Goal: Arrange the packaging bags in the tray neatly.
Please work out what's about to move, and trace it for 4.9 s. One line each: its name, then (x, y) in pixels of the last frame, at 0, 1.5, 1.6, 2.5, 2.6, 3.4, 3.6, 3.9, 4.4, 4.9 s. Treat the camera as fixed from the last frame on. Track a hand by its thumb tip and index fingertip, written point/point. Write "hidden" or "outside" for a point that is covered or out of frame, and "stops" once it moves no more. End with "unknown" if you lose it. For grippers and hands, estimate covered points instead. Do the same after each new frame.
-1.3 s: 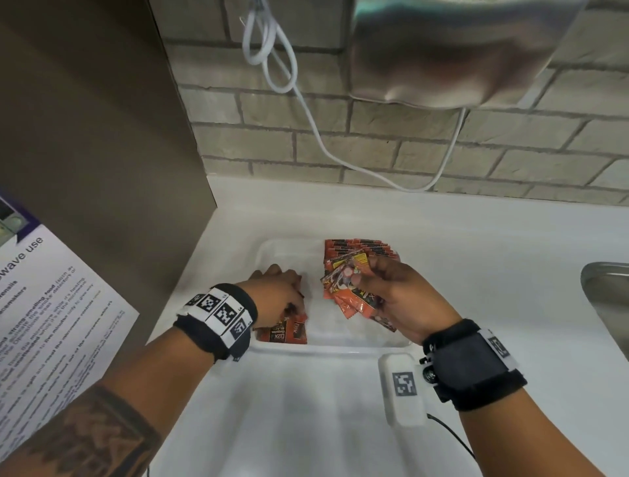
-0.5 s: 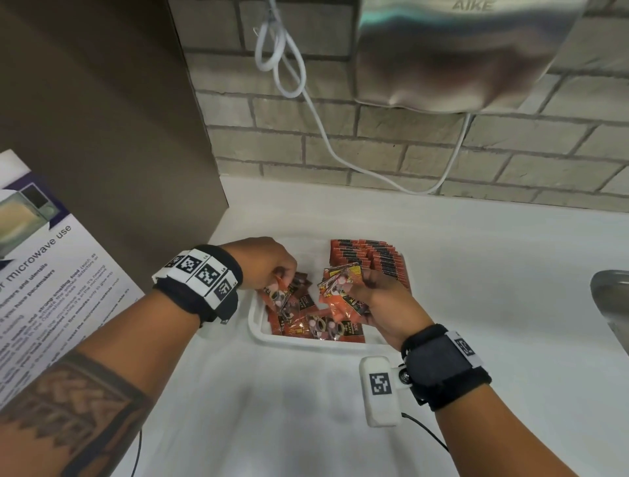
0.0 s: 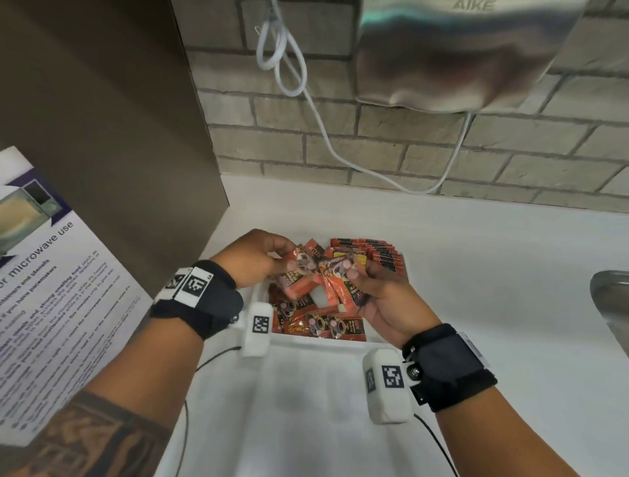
bunch of orange coffee sachets: (342, 283) (333, 260) (333, 256) (338, 251) (340, 251) (344, 243) (338, 250) (338, 253) (327, 259) (336, 256)
left hand: (296, 267)/(298, 265) (326, 261)/(321, 233) (326, 259)/(321, 230) (345, 249)/(332, 225) (346, 243)/(334, 225) (340, 244)/(332, 227) (339, 244)/(327, 224) (332, 238)/(332, 230) (319, 234)/(330, 234) (338, 252)/(333, 231)
right hand: (346, 276)/(342, 272) (328, 252)/(345, 235) (343, 241)/(351, 236) (349, 254)/(356, 244) (340, 267)/(350, 248) (353, 228)/(362, 219) (368, 236)/(364, 215) (343, 256)/(345, 234) (354, 251)/(347, 246) (347, 239)/(343, 238)

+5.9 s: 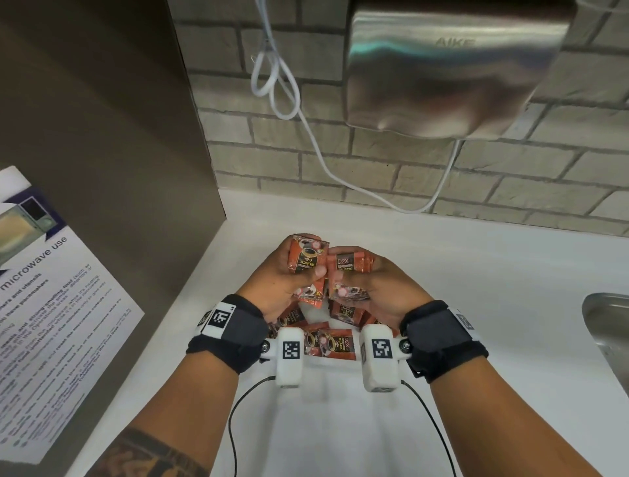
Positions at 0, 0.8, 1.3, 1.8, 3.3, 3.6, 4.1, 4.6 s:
bunch of orange coffee sachets: (326, 271) (329, 272) (324, 260) (330, 265) (350, 285) (350, 286) (339, 253) (288, 265)
left hand: (327, 273)/(318, 249) (331, 273)/(324, 243) (327, 253)/(319, 233) (312, 259)/(308, 234) (359, 322)/(369, 243) (352, 300)/(370, 250) (344, 221)/(339, 224) (304, 253)/(311, 236)
right hand: (333, 278)/(325, 260) (322, 296)/(317, 272) (319, 276)/(331, 249) (350, 274)/(345, 239) (334, 278)/(325, 267) (331, 273)/(326, 266) (340, 255)/(330, 246) (332, 291)/(332, 292)

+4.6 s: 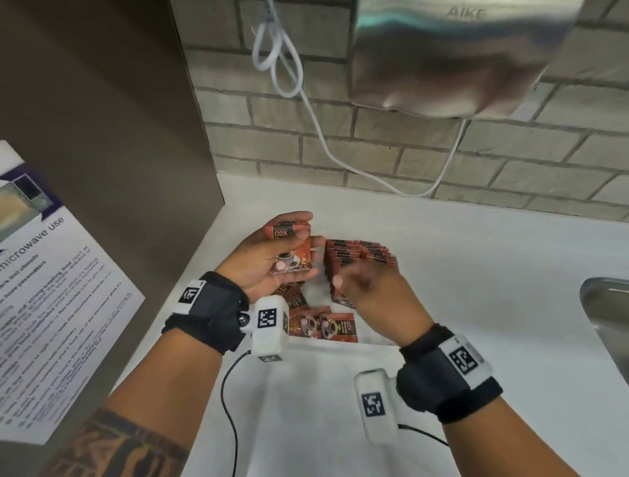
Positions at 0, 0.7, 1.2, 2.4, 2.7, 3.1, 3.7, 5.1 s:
bunch of orange coffee sachets: (291, 248) (266, 254) (270, 256) (291, 274) (310, 296) (335, 311) (338, 309) (294, 276)
orange coffee sachet: (338, 327) (300, 321) (297, 321) (340, 273) (346, 294) (351, 302) (353, 299) (347, 296)
left hand: (308, 236)/(314, 219) (281, 240)/(286, 230) (287, 243)/(290, 235) (314, 284)/(315, 270) (324, 315)/(325, 304) (340, 330)/(335, 316) (343, 330)/(337, 315) (305, 297)/(312, 284)
right hand: (335, 274)/(336, 275) (290, 323)/(297, 315) (299, 319)/(297, 324) (359, 270)/(355, 267) (359, 285)/(354, 289) (361, 295)/(356, 303) (358, 290)/(354, 289) (364, 264)/(360, 268)

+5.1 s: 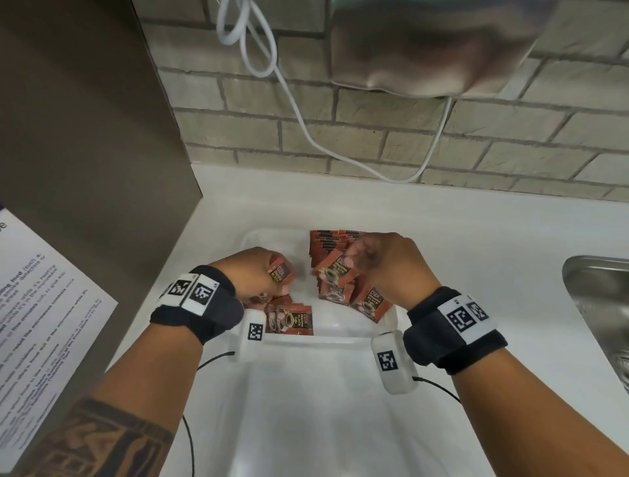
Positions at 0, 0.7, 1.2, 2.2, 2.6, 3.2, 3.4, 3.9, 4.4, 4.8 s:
bunch of orange coffee sachets: (279, 271) (329, 307) (332, 306) (276, 253) (249, 226) (274, 264) (277, 263) (273, 249) (269, 234) (260, 222)
orange coffee sachet: (335, 268) (340, 292) (344, 295) hidden hidden hidden hidden hidden hidden hidden
orange coffee sachet: hidden hidden hidden (285, 245) (262, 221) (287, 236) (288, 237) stops
left hand: (291, 293)/(298, 279) (325, 328)/(323, 312) (329, 328)/(332, 313) (304, 261)/(299, 244) (277, 250)/(277, 228) (288, 262)/(284, 263) (292, 258)/(285, 262) (292, 258)/(286, 262) (282, 246)/(288, 240) (280, 244)/(283, 230)
right hand: (352, 256)/(347, 260) (347, 282)/(340, 290) (344, 283)/(338, 281) (289, 241)/(294, 234) (283, 206)/(280, 207) (298, 230)/(303, 230) (298, 240)/(300, 238) (294, 222)/(300, 222) (279, 227)/(283, 221) (284, 210)/(286, 207)

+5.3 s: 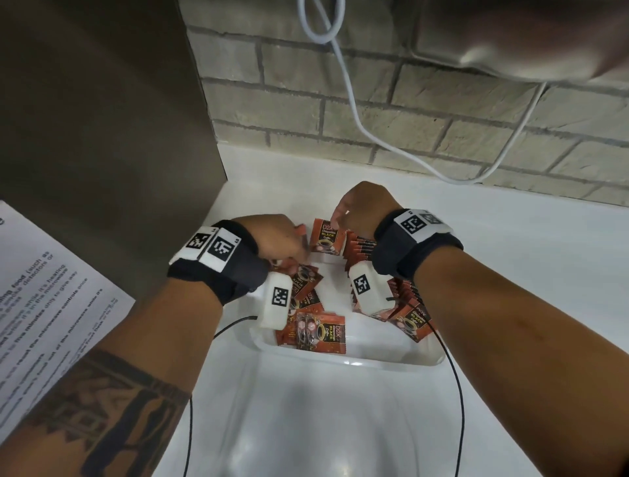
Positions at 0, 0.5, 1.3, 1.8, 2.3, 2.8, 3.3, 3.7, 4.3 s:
bunch of orange coffee sachets: (299, 241) (303, 241) (310, 241) (300, 229) (308, 275) (314, 272) (315, 269) (310, 250) (300, 241)
orange coffee sachet: hidden hidden (318, 228) (319, 218) (330, 240) (327, 239) (333, 242) stops
left hand: (307, 256)/(299, 260) (327, 265)/(314, 271) (322, 252)/(327, 252) (321, 247)/(325, 235) (319, 273)/(311, 278) (330, 265)/(328, 267) (331, 265)/(326, 269) (323, 260)/(325, 256) (323, 251)/(324, 245)
right hand: (340, 222)/(340, 225) (340, 230)/(344, 228) (323, 229)/(328, 224) (331, 203)/(329, 199) (341, 225)/(345, 227) (336, 225)/(333, 228) (341, 218)/(338, 220) (339, 227)/(336, 224) (334, 213)/(333, 212)

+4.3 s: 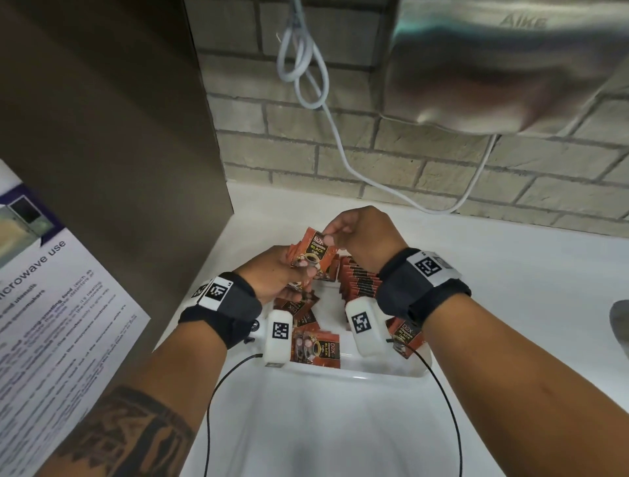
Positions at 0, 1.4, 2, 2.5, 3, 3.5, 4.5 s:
bunch of orange coffee sachets: (298, 264) (311, 295) (310, 269) (299, 256) (303, 298) (308, 297) (306, 258)
orange coffee sachet: (316, 252) (322, 264) (327, 267) (331, 269) hidden hidden hidden
left hand: (317, 272)/(318, 267) (320, 292)/(312, 296) (316, 280)/(326, 282) (318, 273)/(320, 265) (325, 294)/(314, 295) (330, 291)/(312, 295) (319, 273)/(332, 263)
right hand: (326, 239)/(325, 238) (335, 251)/(332, 251) (327, 258)/(332, 260) (330, 237)/(326, 240) (336, 251)/(331, 255) (334, 256)/(331, 260) (330, 243)/(330, 244)

